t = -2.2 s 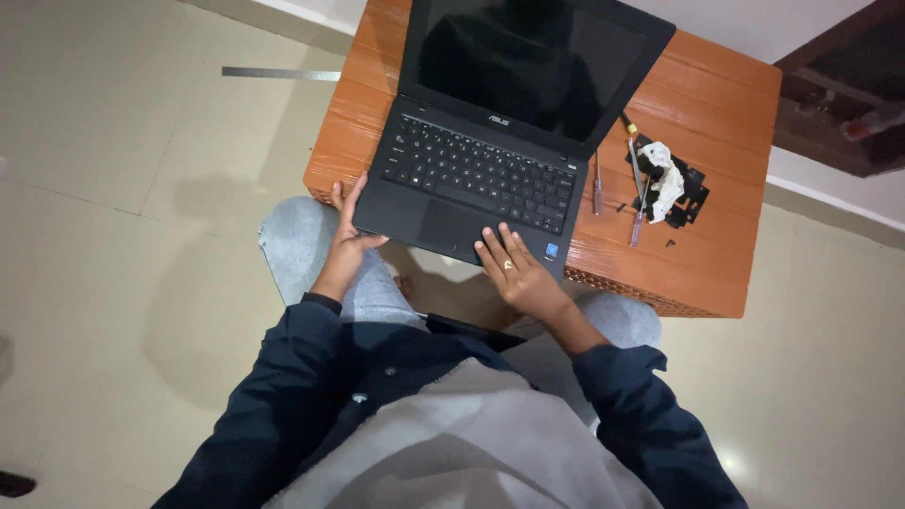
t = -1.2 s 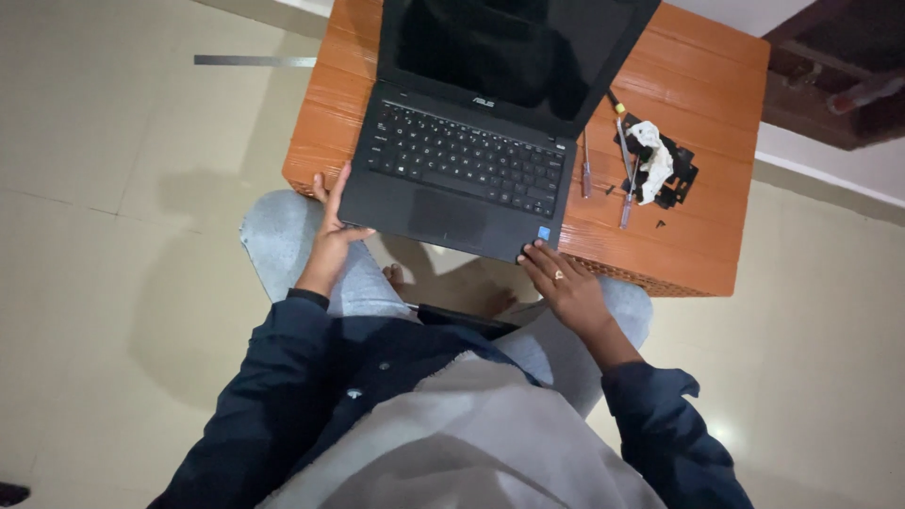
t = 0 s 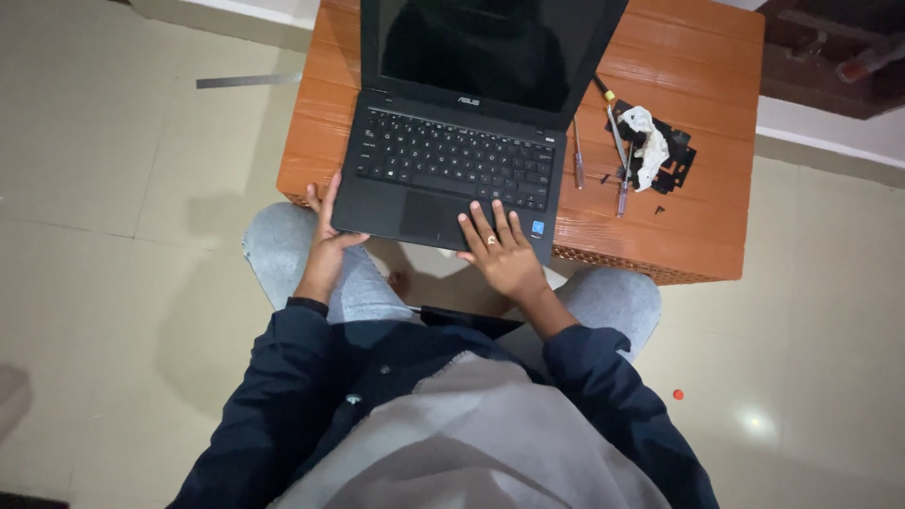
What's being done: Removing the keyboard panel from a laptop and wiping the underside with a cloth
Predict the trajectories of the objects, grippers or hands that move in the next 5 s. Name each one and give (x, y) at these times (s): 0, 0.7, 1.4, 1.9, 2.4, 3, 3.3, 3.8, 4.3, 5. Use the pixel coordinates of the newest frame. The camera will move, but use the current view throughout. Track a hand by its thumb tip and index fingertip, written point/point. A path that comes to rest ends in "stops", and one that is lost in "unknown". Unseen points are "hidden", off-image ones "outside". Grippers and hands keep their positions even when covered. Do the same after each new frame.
left hand: (369, 238)/(333, 175) (374, 235)/(350, 181) (375, 238)/(350, 181) (375, 240)/(350, 181) (374, 241)/(348, 182) stops
right hand: (456, 255)/(458, 217) (472, 249)/(464, 217) (484, 256)/(466, 221) (495, 261)/(472, 226) (546, 272)/(523, 238) (542, 271)/(554, 239) (555, 254)/(564, 225) (555, 220)/(557, 220) (565, 205)/(559, 217) (566, 174)/(563, 190)

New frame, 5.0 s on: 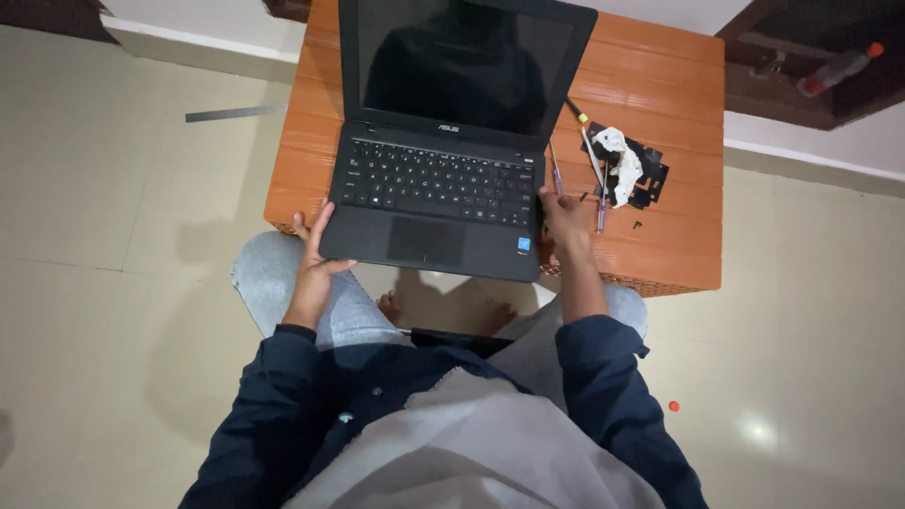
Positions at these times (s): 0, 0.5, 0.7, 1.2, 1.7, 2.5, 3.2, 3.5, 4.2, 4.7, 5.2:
left hand: (359, 264)/(326, 205) (357, 264)/(327, 205) (357, 264)/(327, 204) (358, 264)/(328, 204) (358, 264)/(329, 206) (359, 263)/(330, 203) (359, 263)/(322, 201) (359, 264)/(321, 202) (357, 264)/(329, 208) (343, 214)/(335, 220) (331, 239)/(326, 231)
right hand: (545, 190)/(544, 206) (527, 194)/(535, 199) (532, 195)/(540, 201) (533, 180)/(536, 184) (531, 173)/(540, 176) (533, 165)/(544, 165) (512, 176)/(537, 154) (507, 170)/(540, 141) (533, 156)/(542, 153) stops

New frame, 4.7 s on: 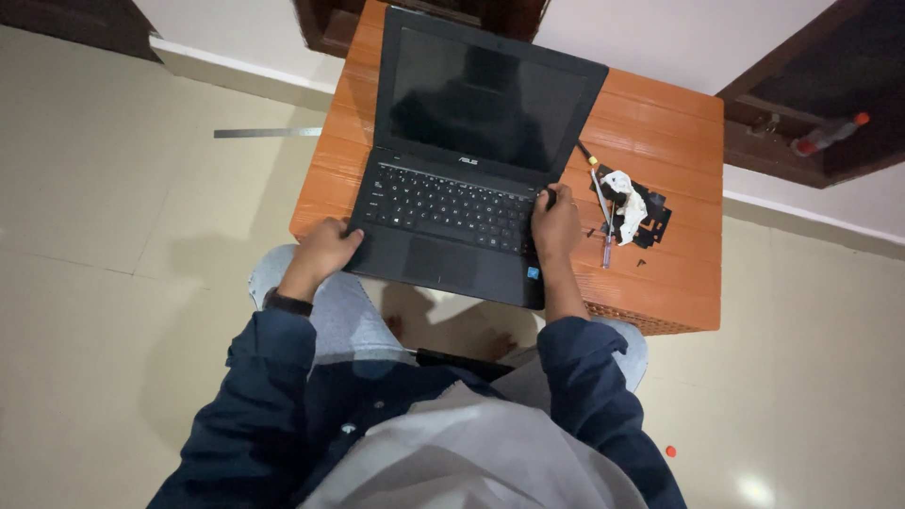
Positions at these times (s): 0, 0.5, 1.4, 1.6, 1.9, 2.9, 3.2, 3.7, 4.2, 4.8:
left hand: (365, 233)/(355, 239) (350, 256)/(345, 248) (367, 252)/(355, 237) (382, 279)/(353, 238) (379, 283)/(352, 232) (361, 279)/(349, 234) (365, 288)/(353, 242) (365, 280)/(352, 248) (365, 281)/(358, 238) (342, 253)/(350, 239)
right hand: (546, 193)/(552, 190) (548, 197)/(554, 191) (550, 198)/(559, 196) (548, 200)/(558, 195) (495, 207)/(505, 191) (331, 215)/(347, 220) (329, 204)/(353, 211) (353, 190)/(362, 196) (338, 210)/(349, 209) (555, 238)/(577, 220)

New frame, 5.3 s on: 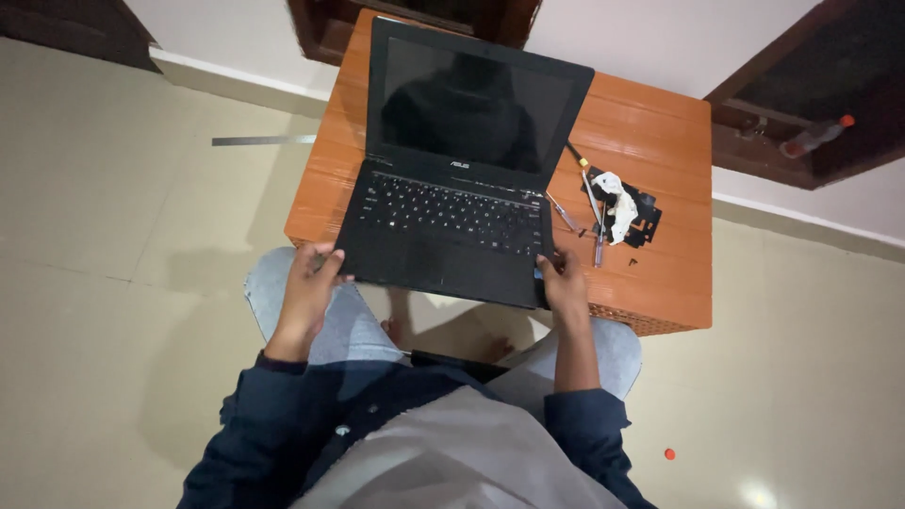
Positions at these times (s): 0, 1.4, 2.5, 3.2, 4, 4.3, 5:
black keyboard panel: (445, 233) (446, 264) (474, 212) (454, 211) (451, 200) stops
left hand: (339, 251)/(337, 246) (337, 288)/(329, 281) (344, 270)/(351, 256) (430, 278)/(427, 248) (431, 250)/(429, 251) (428, 250)/(429, 248) (428, 258)/(432, 251)
right hand: (541, 257)/(553, 247) (553, 287)/(545, 285) (576, 264)/(570, 269) (569, 243)/(561, 244) (561, 215)/(558, 213) (564, 213)/(563, 197) (569, 233)/(560, 202)

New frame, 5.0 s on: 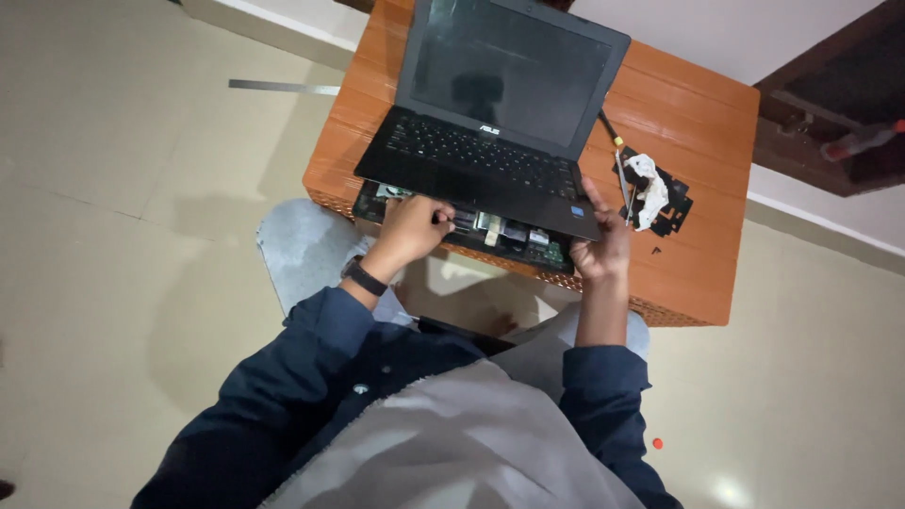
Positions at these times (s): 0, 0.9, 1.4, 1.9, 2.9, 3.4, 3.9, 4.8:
black keyboard panel: (481, 171) (476, 176) (481, 178) (484, 181) (483, 179) (480, 180) (482, 185) (476, 192)
left hand: (449, 226)/(453, 220) (451, 231)/(453, 224) (450, 232)/(451, 226) (449, 233)/(450, 226) (451, 233)/(452, 227) (447, 235)/(448, 229) (443, 238)/(445, 235) (443, 249)/(445, 242)
right hand: (594, 217)/(588, 184) (645, 200)/(643, 181) unknown

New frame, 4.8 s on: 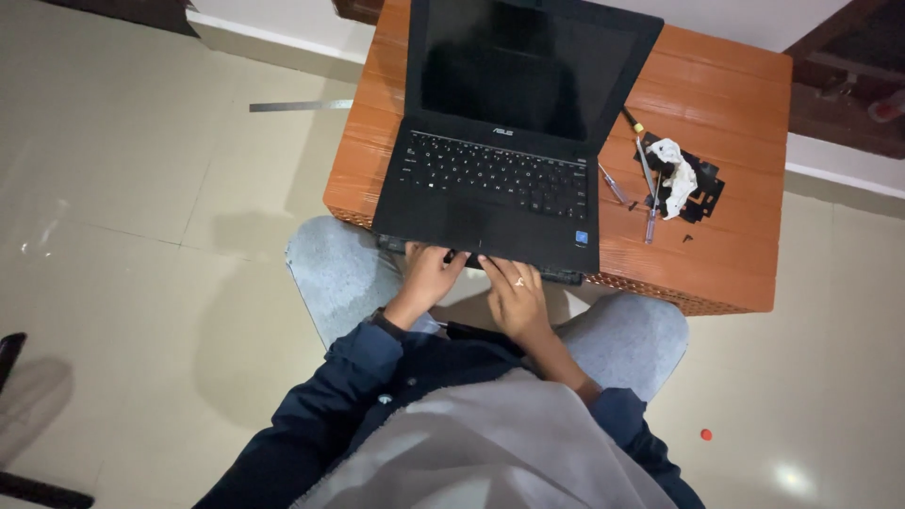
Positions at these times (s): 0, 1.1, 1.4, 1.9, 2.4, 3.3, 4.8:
left hand: (462, 254)/(463, 247) (459, 257)/(462, 239) (460, 254)/(462, 238) (458, 258)/(457, 246) (455, 244)/(457, 224) (455, 259)/(450, 260) (461, 242)/(453, 252)
right hand: (494, 286)/(480, 261) (491, 285)/(476, 262) (492, 286)/(476, 264) (490, 286)/(475, 263) (491, 280)/(491, 258) (482, 260)/(480, 268) (483, 256)/(488, 267)

